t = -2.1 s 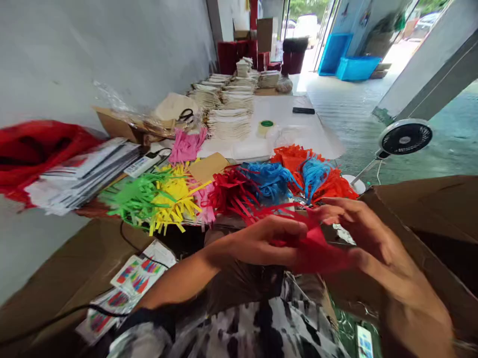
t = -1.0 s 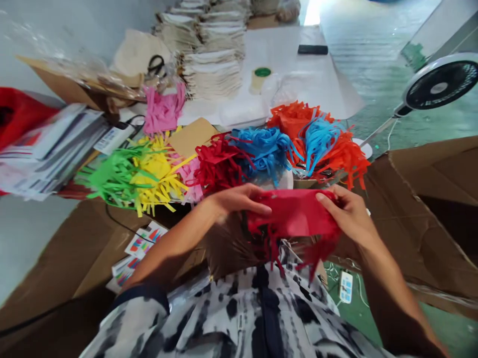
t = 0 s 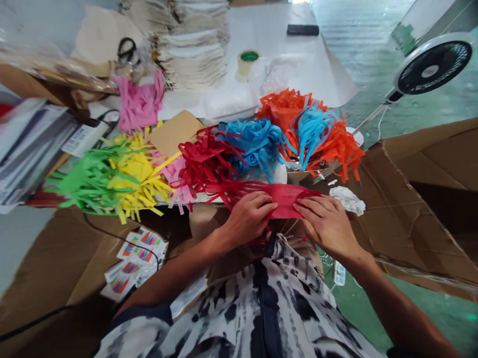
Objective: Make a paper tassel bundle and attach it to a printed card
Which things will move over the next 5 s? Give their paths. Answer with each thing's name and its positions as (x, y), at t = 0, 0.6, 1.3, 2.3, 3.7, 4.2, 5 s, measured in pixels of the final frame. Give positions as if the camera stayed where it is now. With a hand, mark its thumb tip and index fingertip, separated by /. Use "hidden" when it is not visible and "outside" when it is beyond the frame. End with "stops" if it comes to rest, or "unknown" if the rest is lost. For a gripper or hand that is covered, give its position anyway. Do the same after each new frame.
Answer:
red fringed tissue paper tassel: (286, 201) (284, 196) (288, 196) (294, 193) (281, 194) (287, 194) (294, 194)
left hand: (271, 213)/(280, 206) (267, 195)/(264, 199) (277, 199)/(283, 184) (286, 221)/(287, 202) (267, 192)/(263, 193) (270, 193)/(278, 185) (277, 200)/(282, 201)
right hand: (301, 216)/(293, 205) (298, 195)/(304, 203) (295, 191)/(305, 199) (297, 212)/(294, 204) (297, 195)/(304, 199) (296, 193)/(304, 193) (309, 206)/(304, 202)

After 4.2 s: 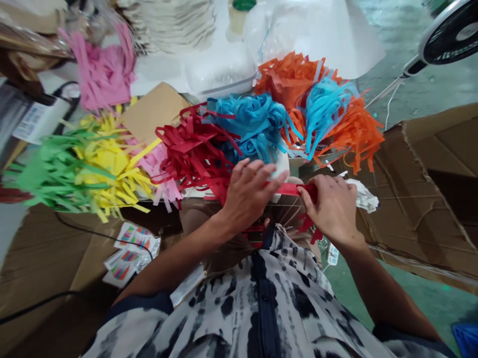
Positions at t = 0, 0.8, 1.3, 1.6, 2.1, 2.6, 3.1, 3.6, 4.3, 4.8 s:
red fringed tissue paper tassel: (290, 189) (298, 189) (290, 187) (287, 186) (292, 186) (295, 188) (292, 186) (287, 184) (287, 184) (280, 187)
left hand: (271, 188)/(280, 179) (279, 196)/(284, 197) (277, 188)/(273, 189) (271, 181)/(263, 182) (282, 188)/(287, 187) (275, 188)/(276, 189) (285, 186)/(280, 186) (273, 180)/(268, 180) (269, 187)/(275, 186) (274, 192)/(272, 189)
right hand: (300, 187)/(309, 187) (314, 202)/(309, 198) (306, 190)/(306, 190) (305, 185)/(310, 190) (301, 194)/(294, 190) (311, 196)/(309, 195) (302, 188)/(301, 187) (303, 185)/(306, 187) (303, 193)/(301, 195) (294, 185)/(290, 193)

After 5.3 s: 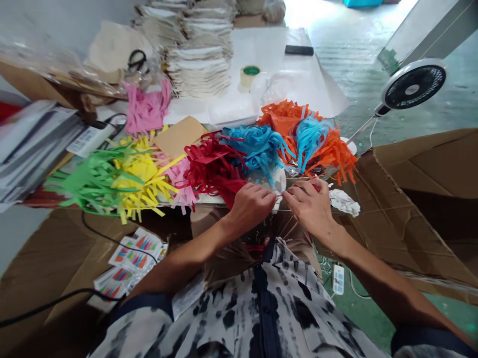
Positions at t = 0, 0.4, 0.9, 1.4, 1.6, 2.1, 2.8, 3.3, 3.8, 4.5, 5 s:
red fringed tissue paper tassel: (279, 195) (275, 206) (281, 200) (256, 172) (264, 188) (254, 185) (250, 185) (249, 182) (258, 184) (261, 183) (262, 185)
left hand: (277, 197)/(272, 201) (288, 201)/(285, 206) (299, 176)/(291, 178) (260, 126)/(254, 133) (281, 155)/(274, 157) (258, 154)/(254, 156) (245, 146)/(250, 153) (240, 143)/(245, 151) (262, 155)/(263, 160) (265, 158)/(266, 160) (271, 161)/(270, 161)
right hand: (289, 192)/(284, 198) (296, 193)/(290, 192) (293, 166)/(292, 173) (281, 205)/(279, 208) (291, 158)/(287, 155) (255, 120)/(256, 130) (240, 118)/(244, 112) (236, 99)/(242, 105) (264, 147)/(266, 150) (266, 153)/(267, 155) (270, 157)/(271, 159)

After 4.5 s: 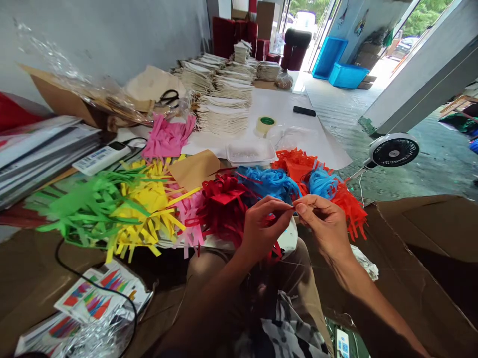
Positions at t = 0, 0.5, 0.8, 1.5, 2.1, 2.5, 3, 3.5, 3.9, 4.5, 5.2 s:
red fringed tissue paper tassel: (278, 231) (280, 233) (282, 232) (295, 251) (320, 168) (310, 171) stops
red fringed tissue paper sheet: hidden hidden hidden hidden hidden hidden (222, 199) (218, 201) (216, 198) (215, 191) (236, 174)
left hand: (296, 212)/(296, 214) (300, 216)/(298, 214) (304, 218)/(293, 205) (318, 242)/(316, 251) (299, 248)/(297, 249) (220, 209)/(218, 199) (206, 213)/(212, 212) (207, 209)/(211, 204) (209, 198)/(209, 199) (211, 197)/(214, 195) (204, 193)/(206, 191)
right hand: (295, 206)/(293, 207) (298, 211)/(297, 212) (296, 213)/(295, 213) (326, 232)/(321, 232) (347, 163)/(340, 157) (293, 220)/(288, 215) unknown

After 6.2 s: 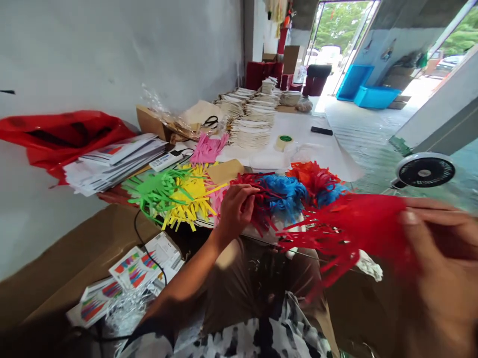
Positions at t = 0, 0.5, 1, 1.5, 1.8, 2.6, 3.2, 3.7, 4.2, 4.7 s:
red fringed tissue paper sheet: (373, 227) (333, 254) (325, 256) (311, 239) (308, 241) (301, 236) (301, 234) (306, 231) (298, 231) (297, 232)
left hand: (253, 197)/(258, 193) (339, 253)/(325, 251) (314, 243)/(304, 234) (308, 264)/(308, 232) (301, 257)/(310, 246) (288, 231)/(284, 234) (289, 227)/(287, 224) (295, 241)/(306, 242) (266, 220)/(266, 227) (291, 248)/(291, 244)
right hand: (390, 214)/(397, 217) (350, 251)/(343, 228) (330, 247)/(333, 248) (316, 235)/(321, 229) (313, 266)/(311, 241) (317, 240)/(322, 249) (315, 239)/(320, 248) (319, 253)/(310, 239) (318, 255)/(308, 246) (317, 252)/(308, 247)

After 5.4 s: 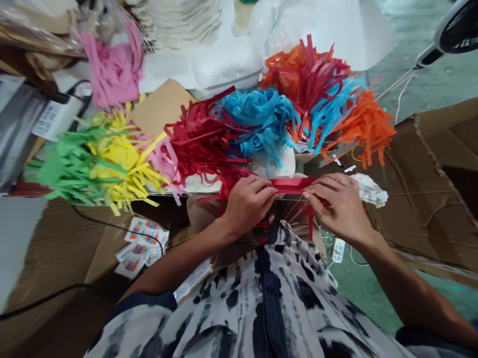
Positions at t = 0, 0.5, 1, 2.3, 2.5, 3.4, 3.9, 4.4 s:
left hand: (277, 194)/(277, 194) (267, 183)/(261, 185) (271, 183)/(273, 177) (272, 182)/(266, 182) (269, 178)/(262, 178) (267, 185)/(276, 184) (280, 183)/(277, 184) (273, 177)/(266, 175)
right hand: (305, 193)/(301, 194) (298, 182)/(305, 187) (297, 181)/(303, 178) (300, 182)/(302, 182) (300, 180)/(304, 183) (302, 192)/(293, 186) (299, 181)/(297, 182) (301, 179)/(303, 180)

